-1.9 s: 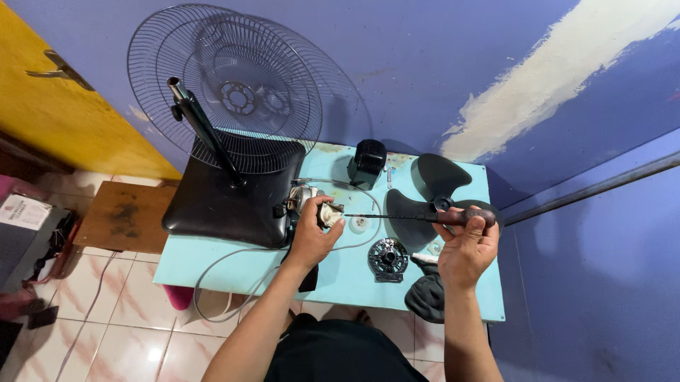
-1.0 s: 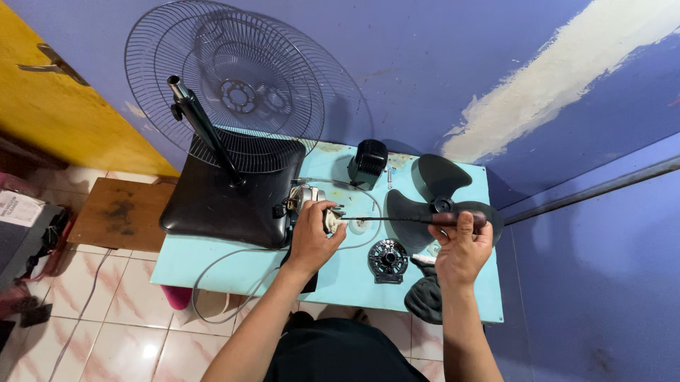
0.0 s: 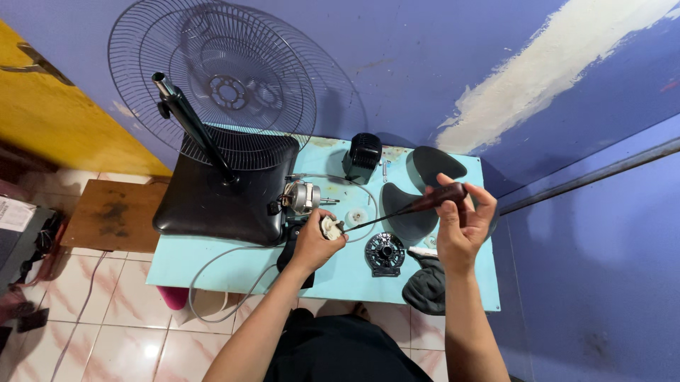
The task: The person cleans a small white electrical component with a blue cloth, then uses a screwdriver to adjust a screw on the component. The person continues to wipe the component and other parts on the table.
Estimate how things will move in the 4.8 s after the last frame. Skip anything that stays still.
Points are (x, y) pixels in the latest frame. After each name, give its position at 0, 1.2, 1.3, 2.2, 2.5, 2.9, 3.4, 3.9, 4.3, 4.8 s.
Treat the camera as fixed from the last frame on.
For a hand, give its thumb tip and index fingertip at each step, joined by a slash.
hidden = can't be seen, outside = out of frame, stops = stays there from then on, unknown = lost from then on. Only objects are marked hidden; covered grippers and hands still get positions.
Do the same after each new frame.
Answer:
long screwdriver with dark red handle: (409, 209) (386, 209) (389, 210) (394, 215) (395, 216) (398, 220) (407, 217) (400, 216) stops
small dark gearbox housing: (329, 228) (329, 234) (325, 231) (315, 227) (316, 227) (318, 226) (316, 225) (321, 228) stops
left hand: (346, 238)/(331, 220) (345, 244)/(336, 220) (342, 240)/(331, 217) (330, 230)/(317, 210) (332, 231)/(320, 210) (333, 231)/(321, 211) (333, 231)/(319, 210) (337, 232)/(325, 211) stops
right hand: (447, 206)/(466, 189) (406, 199)/(423, 178) (411, 197)/(431, 181) (435, 215)/(447, 199) (440, 218)/(453, 203) (433, 213)/(453, 203) (446, 217)/(467, 207) (437, 217)/(457, 208) stops

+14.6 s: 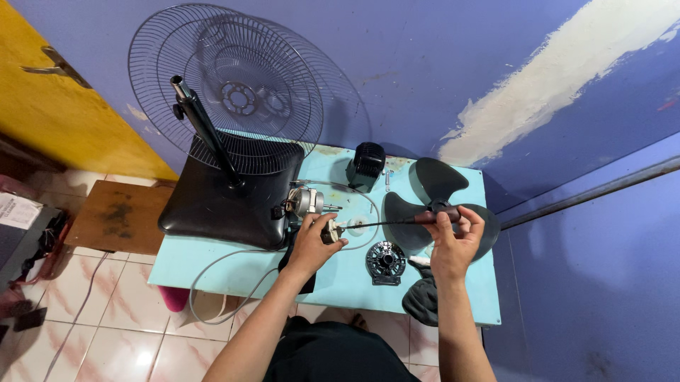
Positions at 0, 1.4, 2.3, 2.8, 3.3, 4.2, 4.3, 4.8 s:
long screwdriver with dark red handle: (406, 221) (352, 245) (345, 257) stops
small dark gearbox housing: (329, 232) (328, 229) (343, 230) (349, 232) (352, 234) (353, 233) (353, 234) (341, 234)
white plastic gearbox cover: (334, 231) (331, 229) (346, 229) (352, 231) (355, 233) (357, 231) (357, 233) (344, 233)
left hand: (347, 244)/(336, 217) (343, 240)/(323, 219) (358, 245)/(342, 217) (363, 247)/(348, 218) (366, 248)/(351, 219) (366, 248)/(352, 219) (367, 248)/(353, 219) (354, 246)/(339, 222)
right hand: (444, 214)/(461, 205) (352, 269)/(365, 270) (358, 224)/(361, 225) (364, 225)/(368, 226) (366, 225)/(369, 225) (368, 225)/(373, 228) (369, 226)/(372, 226) (371, 231)/(372, 230)

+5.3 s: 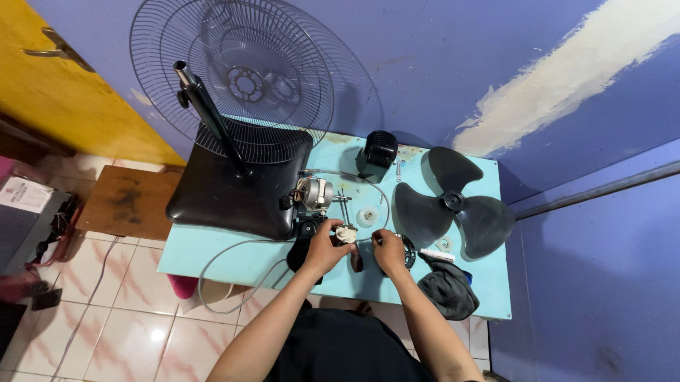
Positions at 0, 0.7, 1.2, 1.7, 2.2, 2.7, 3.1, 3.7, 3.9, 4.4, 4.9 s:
small dark gearbox housing: (343, 236) (342, 235) (351, 232) (357, 227) (357, 226) (359, 225) (359, 225) (359, 225) (359, 226) (344, 228) (345, 226)
white plastic gearbox cover: (346, 235) (345, 234) (354, 231) (362, 225) (361, 224) (363, 223) (364, 223) (365, 223) (365, 224) (347, 227) (349, 225)
left hand: (354, 247)/(342, 222) (353, 246)/(341, 221) (362, 244)/(349, 221) (365, 237)/(356, 214) (366, 234)/(357, 211) (368, 236)/(362, 213) (369, 236)/(363, 212) (371, 235)/(362, 212) (372, 237)/(361, 212) (356, 239)/(344, 214) (358, 238)/(346, 213)
right hand: (373, 237)/(374, 234) (367, 239)/(365, 234) (360, 242)/(362, 237) (362, 236)/(364, 232) (363, 234)/(366, 231) (362, 236)/(370, 229) (365, 233)/(370, 230) (366, 233)/(372, 229) (369, 232)/(372, 229) (376, 232)/(378, 231) (368, 237)/(367, 237)

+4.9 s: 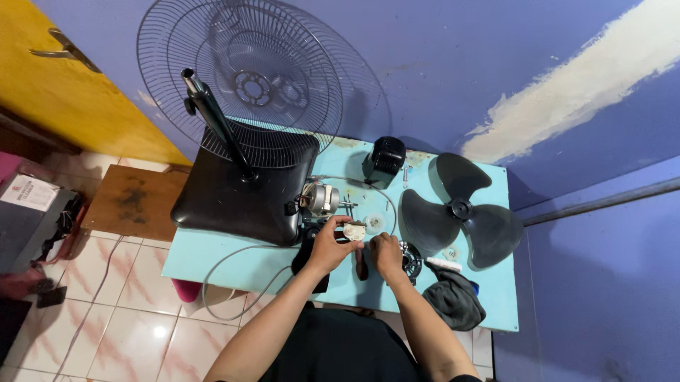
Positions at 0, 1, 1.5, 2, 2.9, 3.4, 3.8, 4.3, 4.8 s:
small dark gearbox housing: (351, 232) (373, 229) (366, 226) (366, 230) (367, 230) (355, 230) (357, 231) (361, 232) (368, 232)
white plastic gearbox cover: (354, 231) (380, 229) (375, 225) (376, 226) (377, 227) (360, 229) (361, 231) (368, 231) (397, 227)
left hand: (363, 245)/(352, 219) (374, 243)/(364, 229) (369, 240)/(368, 211) (372, 245)/(369, 216) (370, 245)/(370, 217) (359, 242)/(354, 215) (358, 242)/(358, 217) (359, 242)/(364, 216) (360, 245)/(364, 216)
right hand: (372, 242)/(372, 243) (387, 221)/(385, 218) (375, 242)/(380, 235) (375, 247)/(378, 239) (378, 243)/(379, 239) (379, 242)/(381, 239) (373, 244)/(373, 246) (371, 242)/(373, 233) (406, 229)/(400, 223)

